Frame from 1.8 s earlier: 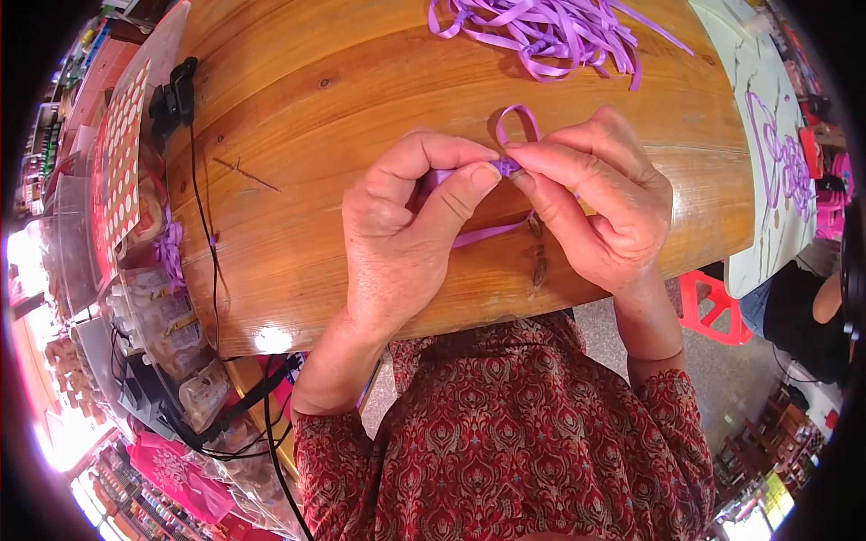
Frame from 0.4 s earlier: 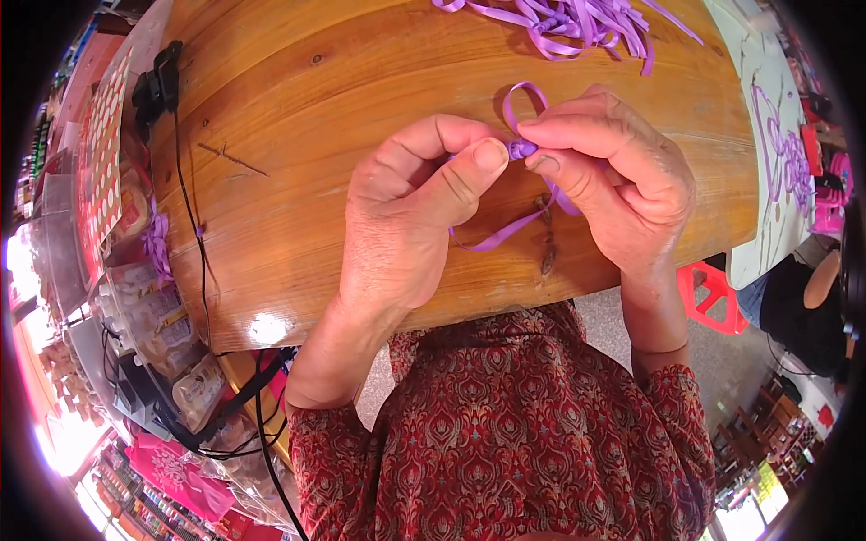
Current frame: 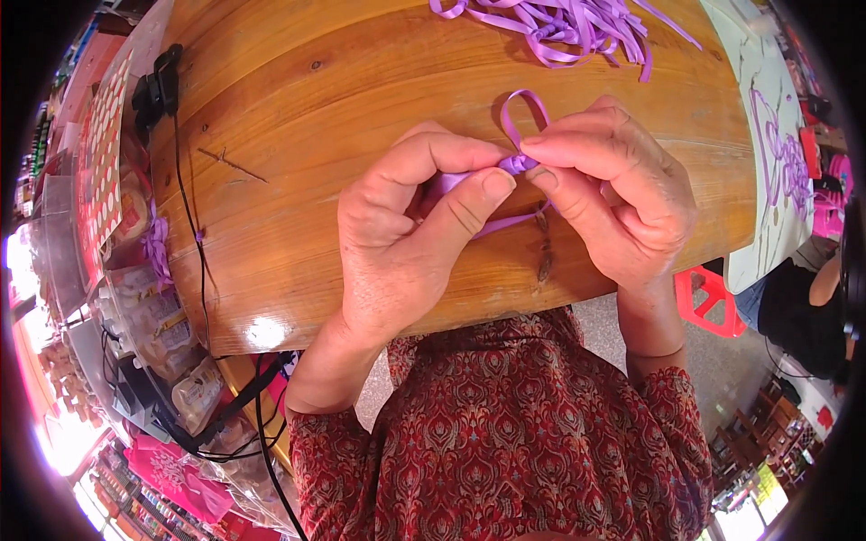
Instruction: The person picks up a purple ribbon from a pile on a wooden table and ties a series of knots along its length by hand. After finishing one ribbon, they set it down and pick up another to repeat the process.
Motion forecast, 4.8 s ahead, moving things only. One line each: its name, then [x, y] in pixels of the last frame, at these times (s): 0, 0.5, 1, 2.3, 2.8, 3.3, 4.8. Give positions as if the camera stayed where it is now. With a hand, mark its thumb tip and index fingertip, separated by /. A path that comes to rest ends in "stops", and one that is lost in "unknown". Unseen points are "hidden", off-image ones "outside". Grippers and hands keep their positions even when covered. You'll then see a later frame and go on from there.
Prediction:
purple ribbon: [517, 164] [522, 167] [537, 179] [532, 182] [529, 185] [518, 184] [511, 171]
left hand: [500, 182]/[498, 163] [503, 184]/[498, 164] [506, 195]/[512, 175] [504, 194]/[509, 178] [505, 199]/[510, 183] [498, 193]/[495, 188] [497, 189]/[492, 161]
right hand: [543, 165]/[541, 138] [543, 175]/[542, 149] [564, 171]/[559, 144] [551, 181]/[551, 155] [549, 187]/[550, 157] [535, 189]/[539, 162] [541, 188]/[534, 159]

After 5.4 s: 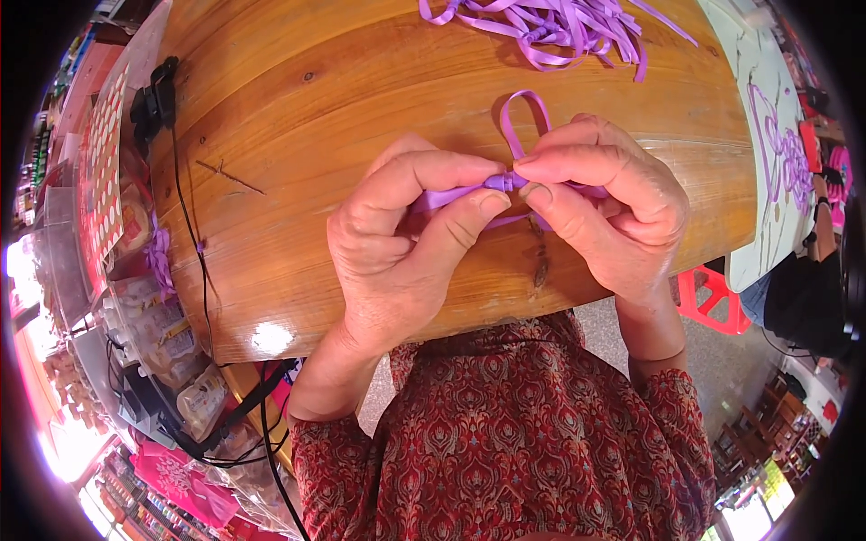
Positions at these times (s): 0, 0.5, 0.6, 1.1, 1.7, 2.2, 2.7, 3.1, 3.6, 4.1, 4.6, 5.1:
purple ribbon: [506, 181] [509, 188] [511, 188] [510, 189] [508, 192] [524, 190] [525, 208] [525, 223] [529, 201] [534, 239] [530, 229] [526, 239]
left hand: [494, 199]/[489, 171] [497, 203]/[495, 178] [497, 205]/[496, 180] [497, 203]/[492, 177] [498, 204]/[490, 193] [509, 206]/[507, 181] [514, 226]/[513, 200] [516, 234]/[514, 219] [518, 213]/[512, 195] [510, 241]/[514, 206] [516, 227]/[520, 203] [514, 249]/[511, 240]
right hand: [533, 193]/[527, 167] [533, 194]/[532, 169] [535, 194]/[534, 169] [530, 194]/[531, 175] [527, 192]/[526, 177] [542, 208]/[543, 148] [536, 219]/[546, 184] [532, 232]/[545, 210] [553, 250]/[547, 192] [553, 292]/[501, 216] [527, 279]/[492, 199] [517, 271]/[500, 217]

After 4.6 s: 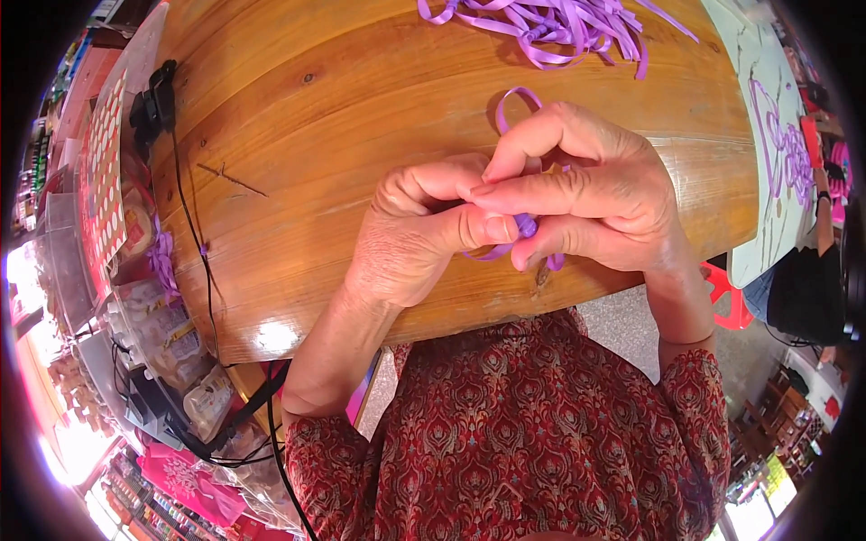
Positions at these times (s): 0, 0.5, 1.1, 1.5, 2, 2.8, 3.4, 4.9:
purple ribbon: [525, 226] [522, 235] [528, 244] [526, 194] [515, 164] [502, 164] [505, 171] [512, 179]
left hand: [511, 224]/[515, 201] [510, 246]/[508, 236] [514, 246]/[512, 242] [516, 257]/[503, 256] [476, 185]/[501, 187] [483, 179]/[491, 161] [488, 189]/[493, 164] [502, 195]/[504, 169]
right hand: [524, 275]/[487, 198] [513, 266]/[495, 215] [514, 275]/[506, 222] [513, 282]/[512, 231] [503, 243]/[480, 130] [530, 175]/[519, 146] [537, 172]/[527, 146] [529, 199]/[527, 164]

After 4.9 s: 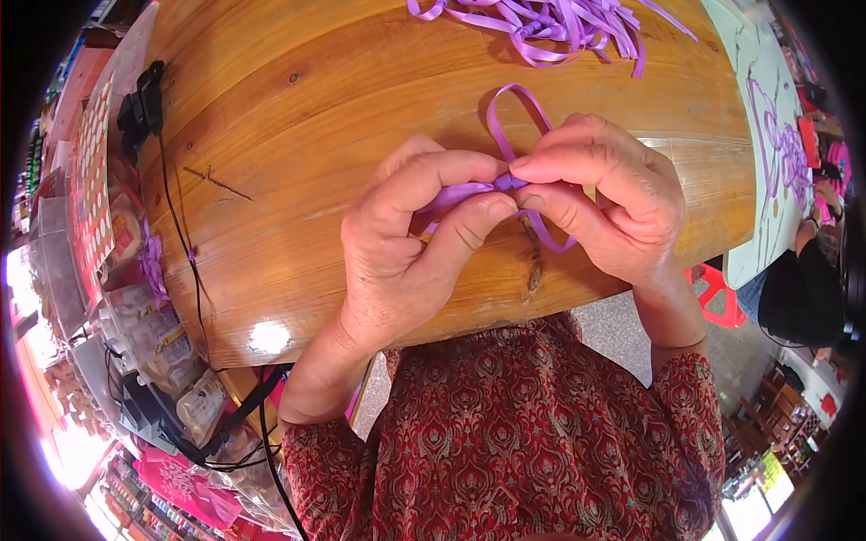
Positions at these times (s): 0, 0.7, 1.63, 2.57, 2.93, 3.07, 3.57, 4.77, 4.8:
purple ribbon: [507, 181] [522, 203] [530, 207] [534, 212] [532, 212] [529, 211] [528, 215] [535, 215] [536, 215]
left hand: [496, 198]/[499, 170] [491, 207]/[490, 181] [512, 225]/[510, 197] [514, 223]/[519, 204] [515, 225]/[517, 205] [513, 221]/[511, 203] [511, 222]/[505, 213] [516, 230]/[520, 219] [516, 235]/[520, 218]
right hand: [525, 202]/[523, 166] [559, 201]/[566, 167] [547, 216]/[548, 188] [550, 221]/[554, 194] [550, 223]/[549, 197] [546, 221]/[546, 194] [541, 221]/[544, 198] [554, 231]/[557, 197] [555, 229]/[561, 196]

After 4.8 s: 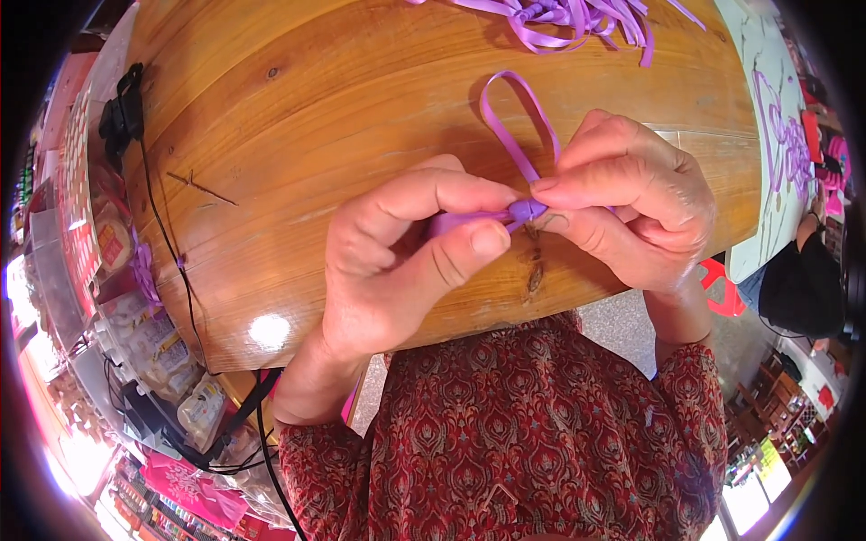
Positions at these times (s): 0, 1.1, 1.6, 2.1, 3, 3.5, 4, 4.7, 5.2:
purple ribbon: [525, 211] [525, 229] [517, 226] [511, 208] [608, 181] [817, 130] [805, 146] hidden hidden
left hand: [504, 233]/[508, 215] [510, 222]/[512, 213] [505, 218]/[500, 216] [488, 200]/[491, 201] [422, 155]/[411, 100] [417, 160]/[427, 138] [431, 171]/[446, 158] [461, 189]/[475, 176] [403, 144]/[407, 115]
right hand: [547, 224]/[552, 191] [530, 256]/[508, 195] [513, 248]/[501, 189] [505, 236]/[495, 177] [602, 189]/[599, 172] unknown

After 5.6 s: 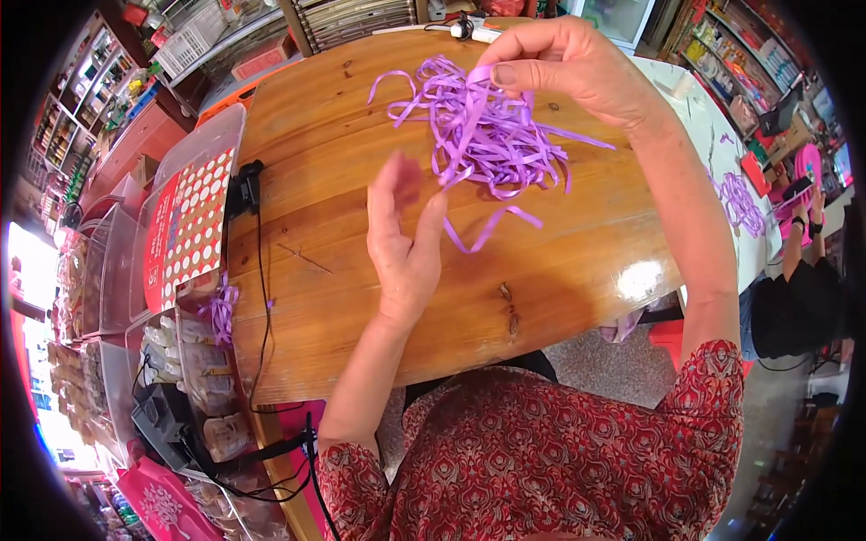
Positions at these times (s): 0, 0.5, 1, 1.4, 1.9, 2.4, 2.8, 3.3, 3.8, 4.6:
purple ribbon: [470, 122] [491, 158] [458, 160] [449, 174] [459, 213] [485, 175] [518, 220] [530, 217] stops
left hand: [437, 194]/[407, 159] [506, 213]/[526, 178] [399, 197]/[412, 184] [337, 195]/[344, 180] [208, 236]/[217, 194] [238, 207]/[253, 176] [491, 216]/[477, 181] [524, 230]/[514, 190] [527, 225]/[525, 197] [517, 229]/[519, 214]
right hand: [500, 78]/[478, 76] [499, 98]/[471, 92] [520, 130]/[491, 131] [534, 164]/[515, 156] [601, 113]/[581, 102] [718, 98]/[703, 76] [548, 205]/[540, 171] [543, 221]/[542, 198] [537, 223]/[541, 203] [543, 220]/[542, 206]

